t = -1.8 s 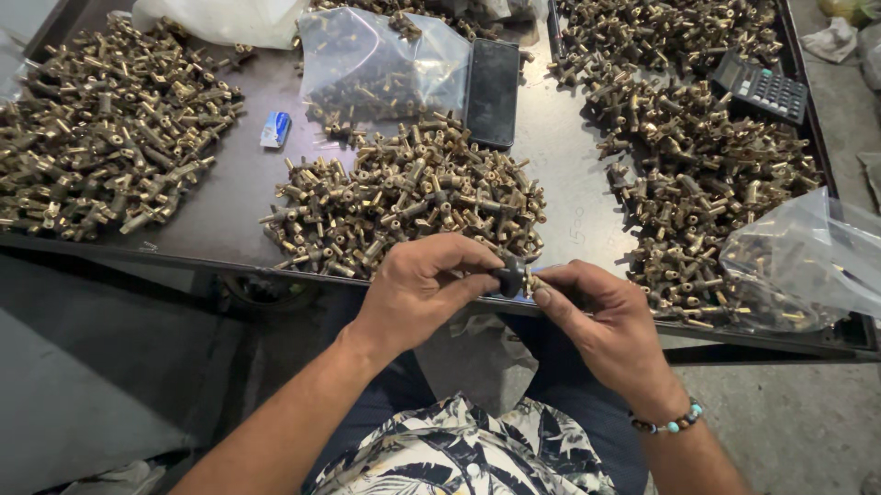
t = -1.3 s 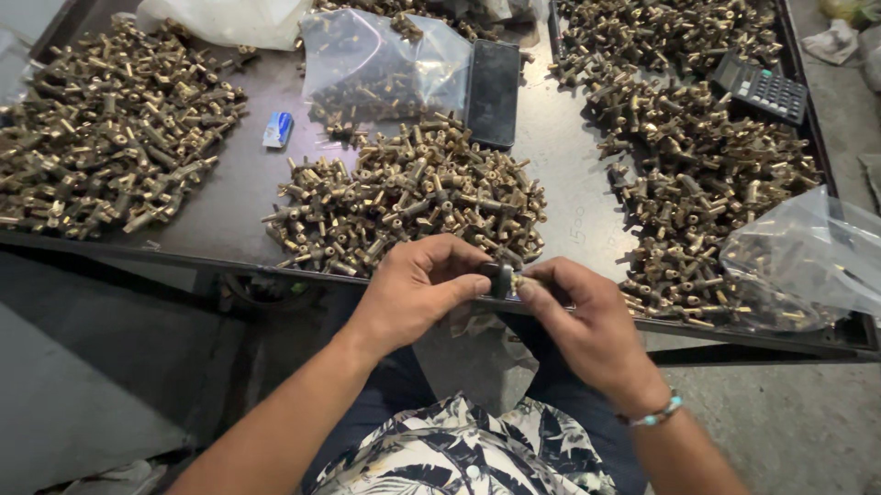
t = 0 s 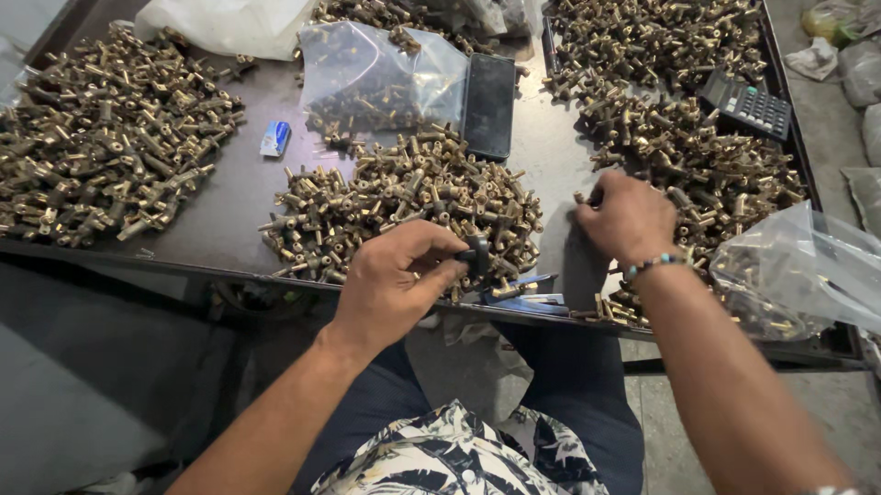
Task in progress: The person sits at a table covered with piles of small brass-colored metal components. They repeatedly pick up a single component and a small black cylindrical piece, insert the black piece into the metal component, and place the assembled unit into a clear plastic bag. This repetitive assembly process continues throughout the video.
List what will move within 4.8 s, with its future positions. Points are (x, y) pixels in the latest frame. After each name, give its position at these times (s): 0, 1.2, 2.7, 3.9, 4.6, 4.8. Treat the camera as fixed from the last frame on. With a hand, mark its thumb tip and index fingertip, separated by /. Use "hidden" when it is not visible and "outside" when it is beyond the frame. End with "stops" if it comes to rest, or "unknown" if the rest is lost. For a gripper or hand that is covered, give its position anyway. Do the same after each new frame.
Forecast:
black round gauge tool: (476, 257) (501, 280) (471, 260) (477, 279) (510, 278) (508, 277)
brass valve fitting: (589, 199) (534, 280) hidden hidden hidden hidden
brass valve fitting: hidden hidden hidden (598, 206) (538, 282) (536, 281)
left hand: (458, 267)/(459, 248) (482, 287)/(484, 269) (454, 274)/(453, 258) (458, 288)/(460, 270) (489, 288)/(493, 268) (488, 287)/(495, 269)
right hand: (581, 212)/(603, 199) (527, 298)/(530, 278) (628, 257)/(680, 216) (583, 209)/(599, 196) (549, 294)/(543, 273) (552, 296)/(548, 274)

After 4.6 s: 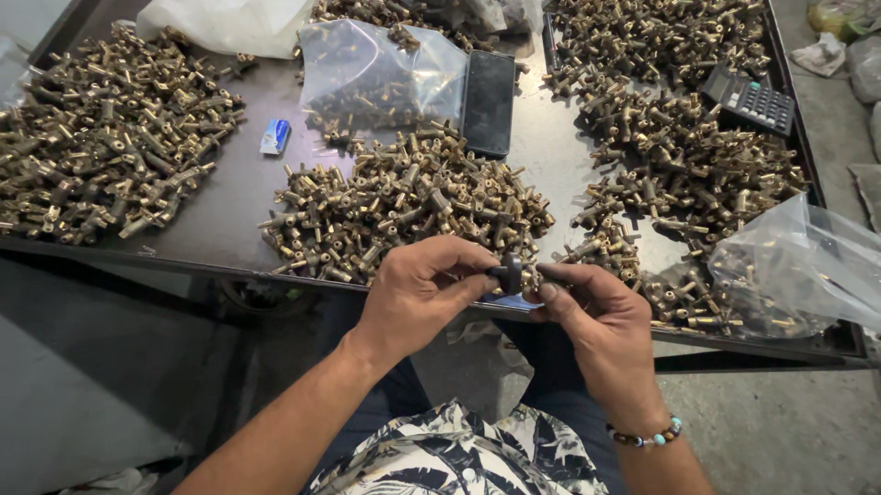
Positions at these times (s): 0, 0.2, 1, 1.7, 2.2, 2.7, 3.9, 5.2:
black round gauge tool: (509, 275) (507, 274) (497, 282) (453, 261) (461, 267) (475, 270) (489, 262) (439, 242)
brass valve fitting: hidden hidden hidden hidden hidden (549, 217) (526, 261) (496, 243)
left hand: (488, 285)/(492, 264) (487, 283)/(494, 265) (468, 297)/(476, 282) (434, 273)/(433, 256) (443, 277)/(442, 259) (458, 281)/(459, 265) (472, 272)/(474, 254) (424, 257)/(422, 238)
right hand: (549, 290)/(542, 270) (552, 292)/(547, 271) (527, 294)/(535, 254) (574, 216)/(585, 190) (546, 223)/(553, 205) (546, 224)/(555, 211) (535, 270)/(532, 254) (503, 241)/(497, 243)

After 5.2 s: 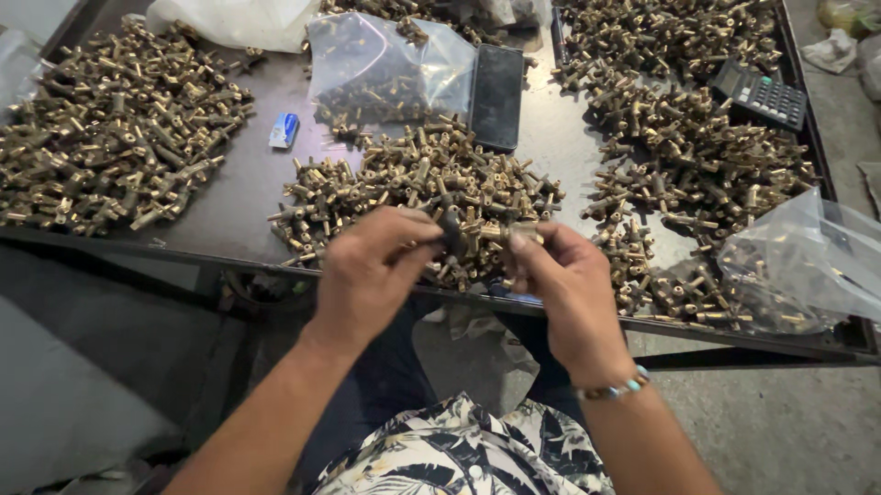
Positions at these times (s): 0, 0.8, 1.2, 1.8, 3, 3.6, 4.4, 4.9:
black round gauge tool: (450, 234) (454, 235) (497, 249) (517, 269) (398, 239) (424, 245) (498, 262) (517, 276)
brass valve fitting: hidden (599, 202) (584, 224) (544, 270) hidden hidden hidden hidden
brass valve fitting: hidden hidden hidden hidden hidden (500, 286) (553, 258) (542, 281)
left hand: (435, 248)/(434, 229) (438, 254)/(434, 233) (475, 262)/(478, 243) (494, 280)/(497, 259) (385, 253)/(380, 237) (409, 258)/(405, 240) (478, 275)/(480, 255) (494, 287)/(498, 269)
right hand: (514, 233)/(508, 235) (600, 207)/(598, 195) (606, 220)/(601, 223) (560, 267)/(549, 263) (466, 245)/(484, 233) (498, 291)/(504, 281) (565, 275)/(565, 261) (540, 289)/(534, 275)

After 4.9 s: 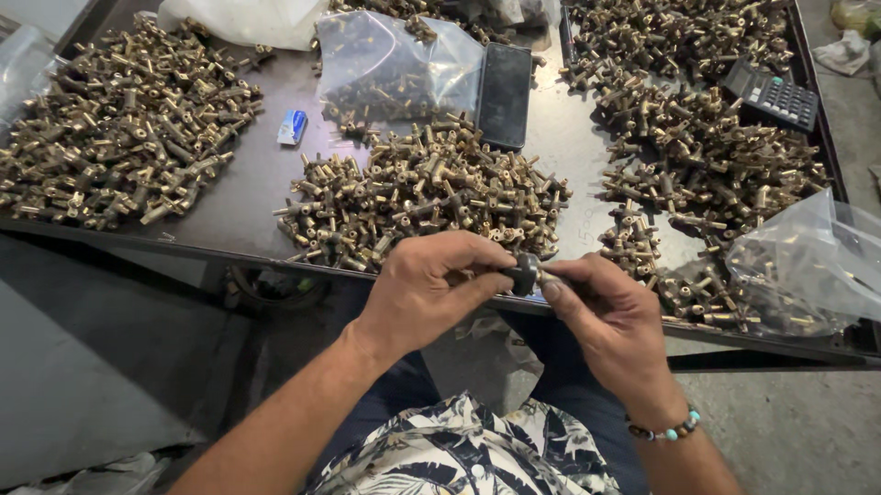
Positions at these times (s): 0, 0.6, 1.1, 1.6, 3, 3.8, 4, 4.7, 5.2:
black round gauge tool: (523, 274) (499, 280) (425, 232) (448, 238) (516, 272) (509, 261) (505, 257) (484, 274) (411, 226)
brass valve fitting: (548, 279) (524, 285) hidden hidden hidden hidden hidden hidden hidden
brass valve fitting: hidden hidden hidden (629, 240) (550, 275) (544, 263) (537, 264) (513, 273) (491, 207)
left hand: (500, 284)/(504, 267) (474, 294)/(482, 277) (411, 244)/(408, 226) (436, 252)/(433, 234) (497, 284)/(499, 266) (491, 275)/(493, 254) (489, 270)/(491, 248) (471, 271)/(480, 258) (398, 238)/(393, 219)
right hand: (546, 287)/(540, 274) (531, 282)/(521, 300) (484, 230)/(496, 184) (611, 249)/(633, 236) (577, 252)/(572, 244) (568, 266)/(566, 255) (551, 278)/(551, 260) (518, 287)/(520, 271) (505, 212)/(503, 196)

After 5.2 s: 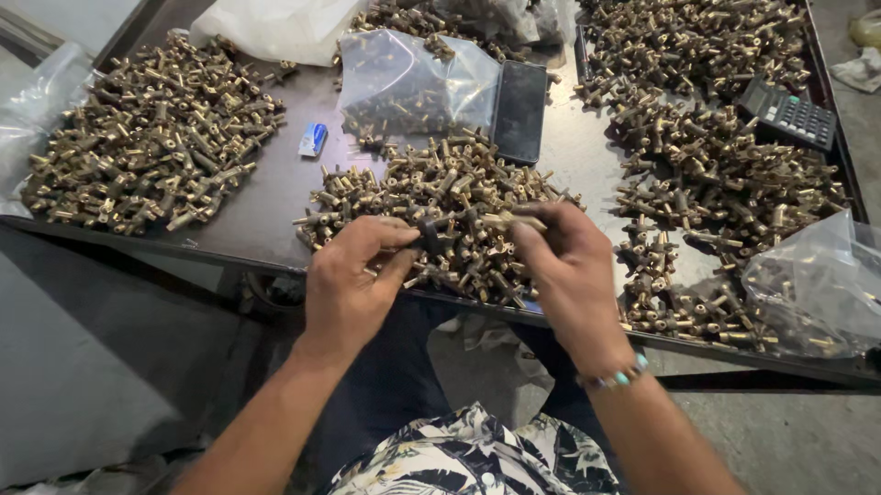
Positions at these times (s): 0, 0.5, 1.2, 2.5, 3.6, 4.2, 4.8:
black round gauge tool: (428, 239) (445, 250) (512, 270) (497, 276) (504, 250) (544, 278) (533, 258)
brass valve fitting: hidden hidden (584, 259) (529, 273) hidden hidden hidden
brass valve fitting: hidden hidden hidden hidden hidden (607, 237) (563, 252)
left hand: (415, 250)/(411, 232) (432, 262)/(431, 244) (494, 283)/(497, 264) (478, 289)/(478, 270) (489, 262)/(486, 242) (530, 282)/(529, 263) (514, 274)/(514, 256)
right hand: (520, 226)/(518, 211) (603, 241)/(617, 215) (598, 257)/(602, 254) (537, 272)/(526, 266) (623, 254)/(635, 223) (594, 253)/(610, 231) (584, 255)/(572, 242)

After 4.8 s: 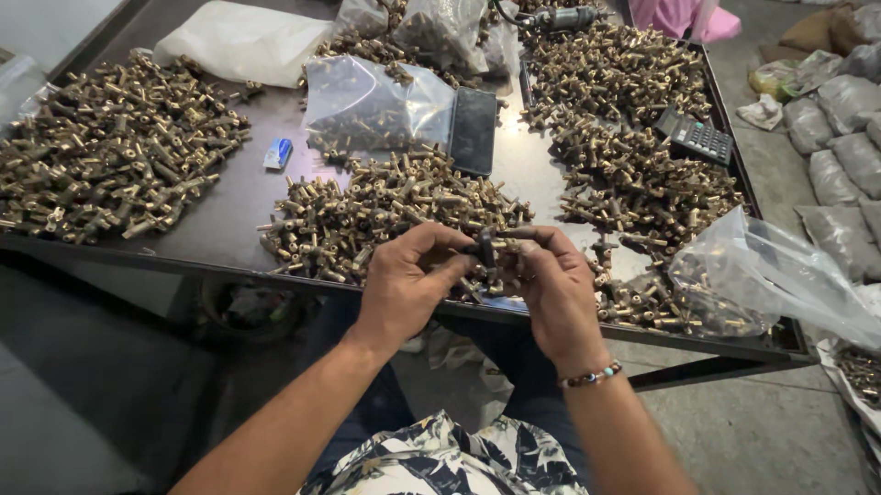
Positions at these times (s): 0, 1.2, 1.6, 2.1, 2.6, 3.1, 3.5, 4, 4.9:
black round gauge tool: (485, 249) (454, 248) (394, 200) (458, 249) (546, 276) (454, 225) (417, 226) (410, 224) (360, 211)
brass valve fitting: (512, 247) (482, 249) (472, 200) hidden hidden hidden hidden hidden hidden
brass valve fitting: hidden hidden hidden hidden (576, 254) (482, 229) (442, 223) (435, 221) (444, 204)
left hand: (469, 264)/(468, 247) (441, 258)/(444, 242) (384, 211)/(381, 196) (446, 256)/(444, 240) (528, 283)/(535, 265) (441, 237)/(441, 217) (406, 236)/(405, 219) (397, 232)/(396, 212) (353, 222)/(345, 205)
right hand: (531, 248)/(520, 238) (482, 251)/(478, 241) (477, 193)/(472, 192) (578, 252)/(584, 230) (586, 255)/(590, 249) (496, 231)/(487, 225) (451, 212)/(447, 231) (447, 212)/(442, 227) (438, 197)/(448, 218)

